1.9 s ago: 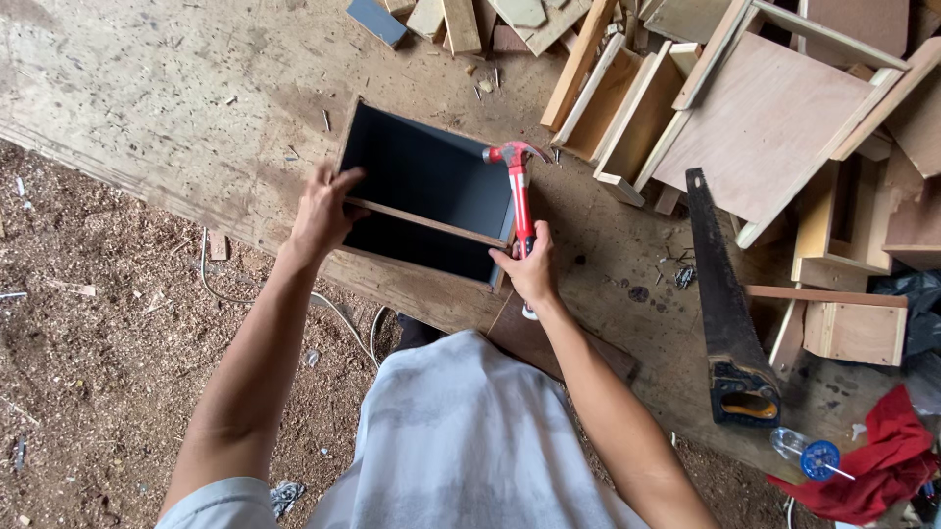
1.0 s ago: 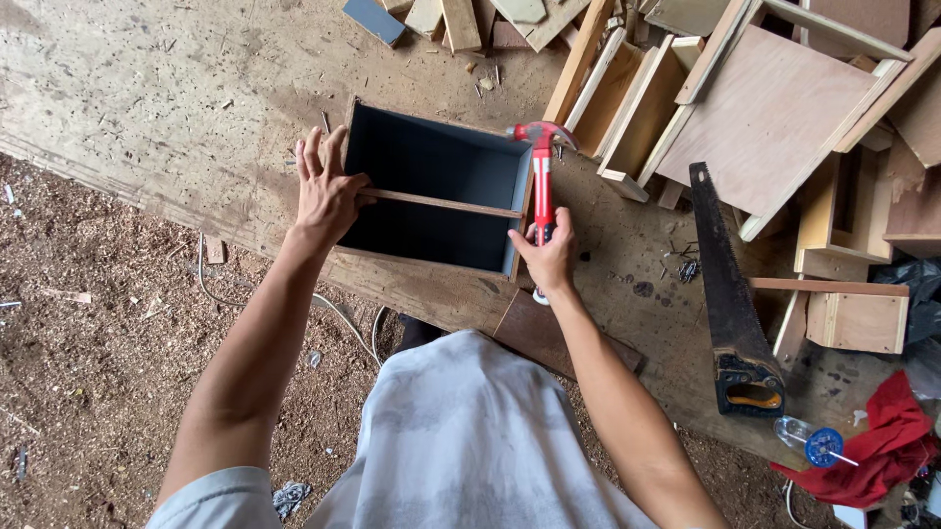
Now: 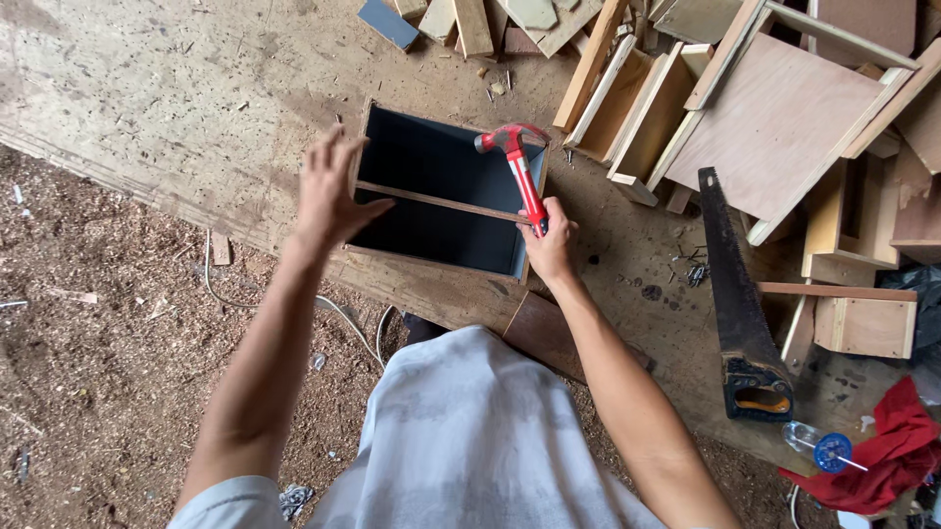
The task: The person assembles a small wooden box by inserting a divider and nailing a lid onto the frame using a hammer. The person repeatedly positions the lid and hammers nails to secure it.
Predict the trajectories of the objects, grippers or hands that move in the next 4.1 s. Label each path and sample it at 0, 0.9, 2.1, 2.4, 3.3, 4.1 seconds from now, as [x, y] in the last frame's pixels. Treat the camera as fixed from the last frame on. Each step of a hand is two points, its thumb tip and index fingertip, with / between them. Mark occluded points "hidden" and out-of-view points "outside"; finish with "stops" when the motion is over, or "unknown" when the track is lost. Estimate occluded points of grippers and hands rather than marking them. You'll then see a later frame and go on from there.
red claw hammer: [525, 182] [572, 272] [563, 267] [572, 265] [572, 290] [523, 327]
left hand: [390, 204]/[360, 138] [445, 209]/[442, 201] [443, 207]/[447, 207] [446, 205]/[447, 204] [443, 204]/[442, 197] [441, 199]/[435, 188]
right hand: [520, 221]/[533, 213] [568, 281]/[555, 291] [558, 276]/[545, 287] [565, 276]/[550, 286] [569, 295]/[555, 307] [519, 328]/[508, 340]

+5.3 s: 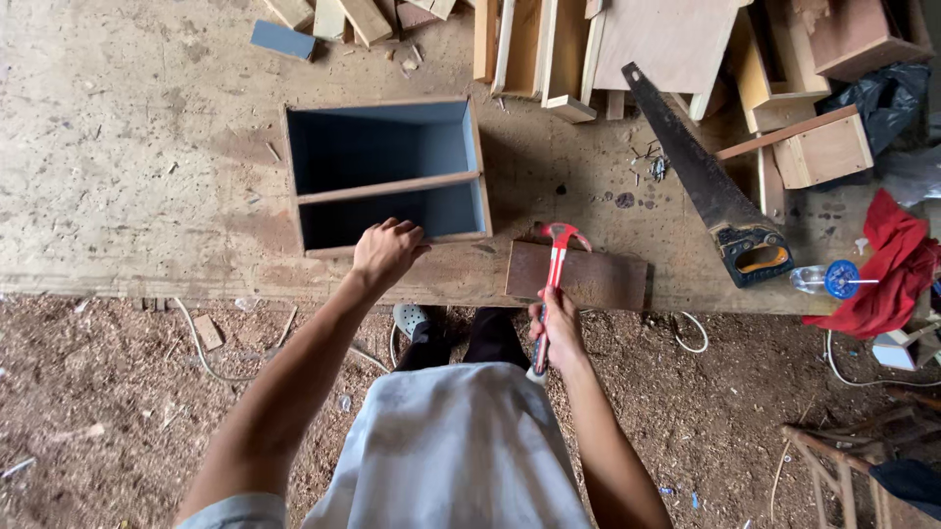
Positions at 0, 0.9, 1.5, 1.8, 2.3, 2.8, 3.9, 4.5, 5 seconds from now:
wooden box with dark blue interior: [387, 176] [406, 172] [406, 170] [410, 173] [409, 172] [403, 168] [408, 170] stops
wooden divider panel: [388, 188] [404, 191] [405, 196] [409, 202] [407, 198] [404, 197] [409, 196] [411, 192] [409, 202]
red claw hammer: [554, 279] [526, 209] [523, 177] [544, 170] [528, 208] [532, 198] [526, 199] [539, 192] [560, 173]
left hand: [434, 248]/[417, 238] [457, 206]/[442, 171] [464, 180]/[463, 181] [467, 185]/[462, 186] [463, 183]/[462, 182] [421, 181]/[417, 186] [434, 188]/[426, 170] [434, 181]/[433, 176] [421, 196]/[378, 158]
right hand: [552, 286]/[542, 294] [525, 230]/[535, 239] [493, 209]/[516, 204] [541, 195]/[546, 210] [530, 226]/[539, 231] [533, 217]/[543, 227] [530, 217]/[539, 226] [541, 214]/[552, 226] [548, 199]/[563, 211]

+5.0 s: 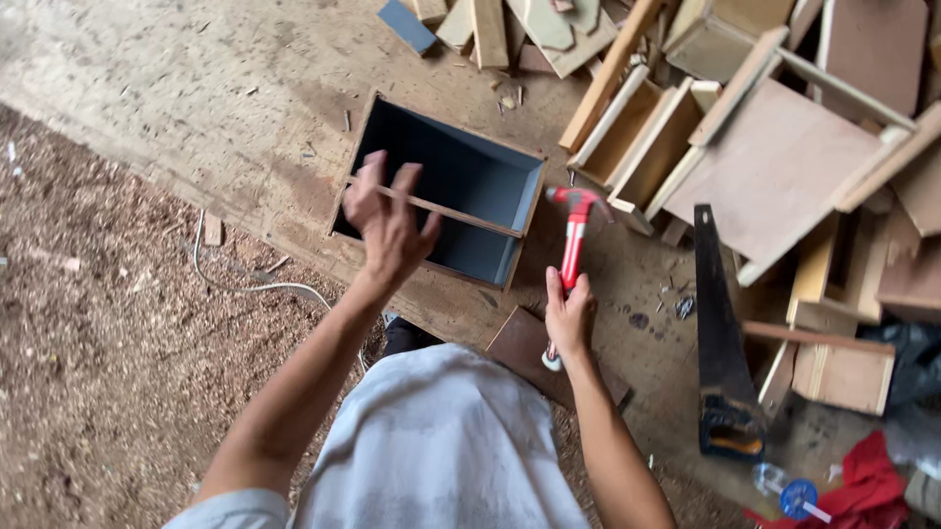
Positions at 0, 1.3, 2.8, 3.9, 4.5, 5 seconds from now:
wooden box with dark blue interior: [438, 191] [416, 194] [430, 192] stops
wooden divider panel: [434, 207] [434, 207] [428, 184] [419, 180] [398, 185] [396, 167]
red claw hammer: [572, 254] [541, 244] [539, 229] stops
left hand: [434, 217]/[407, 168] [337, 176]/[316, 159] [376, 217]/[360, 204] [377, 216]/[361, 201] [394, 140]/[368, 104] [410, 116]/[396, 100]
right hand: [551, 271]/[560, 288] [509, 253]/[524, 261] [431, 254]/[446, 270] [427, 250]/[441, 266] [404, 211]/[420, 160] [409, 204]/[418, 157]

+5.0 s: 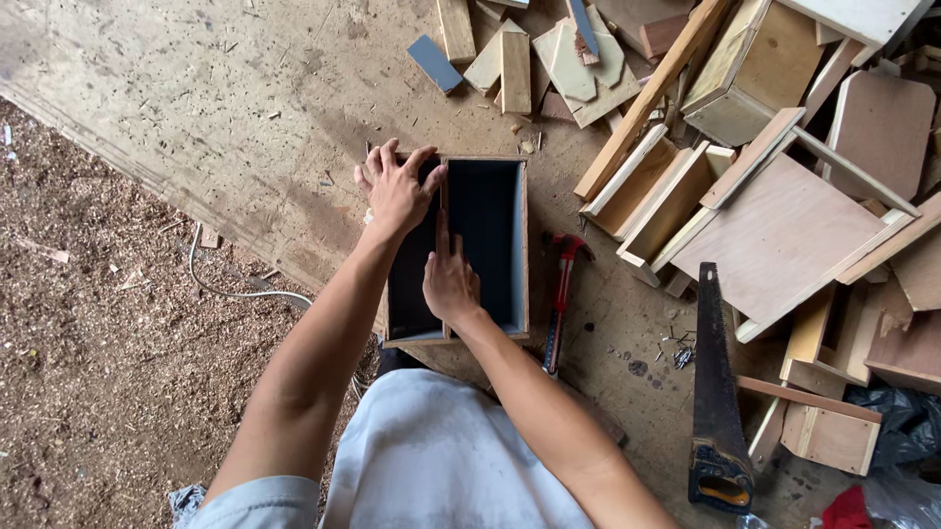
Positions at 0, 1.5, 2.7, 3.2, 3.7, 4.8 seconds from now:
wooden box with dark blue interior: [453, 247] [456, 236] [473, 188] [485, 183] [482, 199] [474, 234]
left hand: [444, 169]/[431, 150] [394, 267]/[382, 266] [392, 183]/[396, 147] [402, 183]/[393, 142] [391, 216]/[384, 170] [385, 256]/[361, 214]
right hand: [431, 254]/[446, 210] [509, 286]/[536, 271] [542, 211]/[545, 229] [547, 226]/[543, 240] [539, 249]/[536, 260] [522, 278]/[531, 292]

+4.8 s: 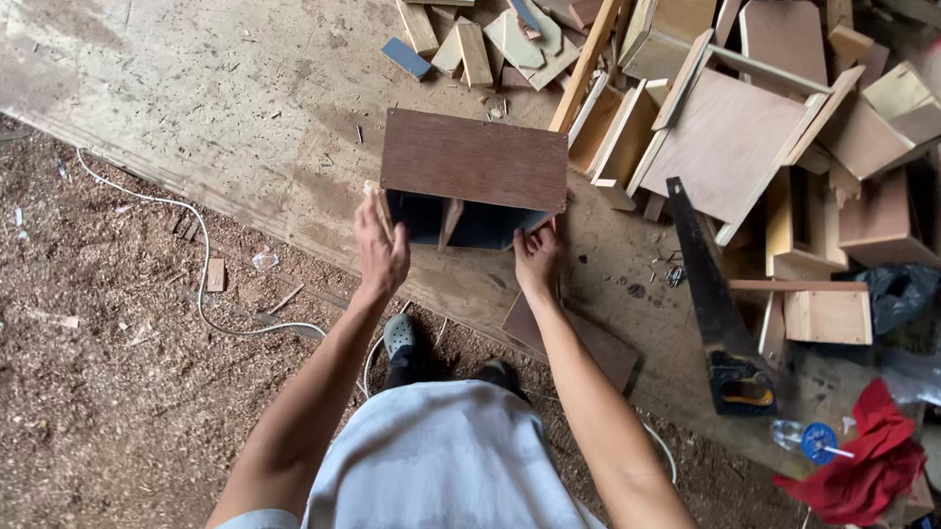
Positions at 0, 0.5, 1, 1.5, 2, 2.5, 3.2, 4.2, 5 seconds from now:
wooden box with dark blue interior: [470, 176] [474, 161] [474, 161] [474, 161] [474, 161] [474, 161] [474, 161] [494, 156] [493, 159]
small metal nail: hidden hidden hidden hidden hidden [621, 268] [562, 249] [482, 162] [486, 171]
left hand: [396, 223]/[370, 189] [556, 255]/[613, 258] [587, 268]/[599, 268] [559, 268]/[561, 268] [560, 277]/[559, 279] [589, 270]/[587, 265] [561, 255]/[567, 234] [480, 158]/[479, 159] [485, 169]/[481, 168]
right hand: [519, 229]/[530, 240] [576, 316]/[571, 277] [606, 279]/[595, 267] [574, 266]/[574, 259] [635, 275]/[638, 269] [628, 265]/[625, 263] [566, 254]/[559, 243] [549, 247]/[570, 234] [552, 248]/[566, 237]

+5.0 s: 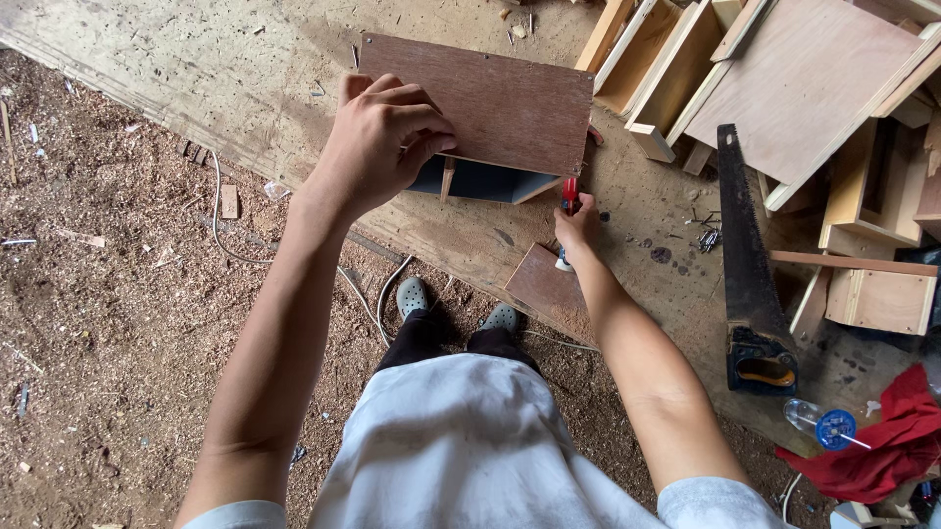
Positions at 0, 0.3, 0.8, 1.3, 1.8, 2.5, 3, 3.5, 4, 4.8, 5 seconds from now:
red claw hammer: [569, 193] [571, 192] [670, 132] [529, 205] [529, 209] [535, 218] [532, 218] [530, 214] [528, 219] [547, 210] [529, 218]
small metal nail: [451, 140] [455, 140] [454, 142] [458, 145] [457, 145] [463, 148] [464, 152] [470, 148] [470, 146] [475, 147] hidden
left hand: [450, 137]/[446, 136] [454, 140]/[448, 137] [454, 140]/[450, 139] [458, 146]/[454, 142] [458, 149]/[454, 143] [460, 149]/[459, 142] [459, 150]/[455, 144] [466, 155]/[460, 148] [465, 154]/[461, 148] [466, 150]/[464, 149] [463, 146]/[463, 143]
right hand: [559, 211]/[577, 198] [558, 206]/[570, 198] [640, 166]/[639, 152] [546, 250]/[561, 250] [547, 254]/[560, 256] [545, 260]/[557, 267] [547, 260]/[559, 272] [547, 261]/[566, 277] [545, 265]/[560, 282] [556, 265]/[563, 270] [545, 263]/[554, 277]

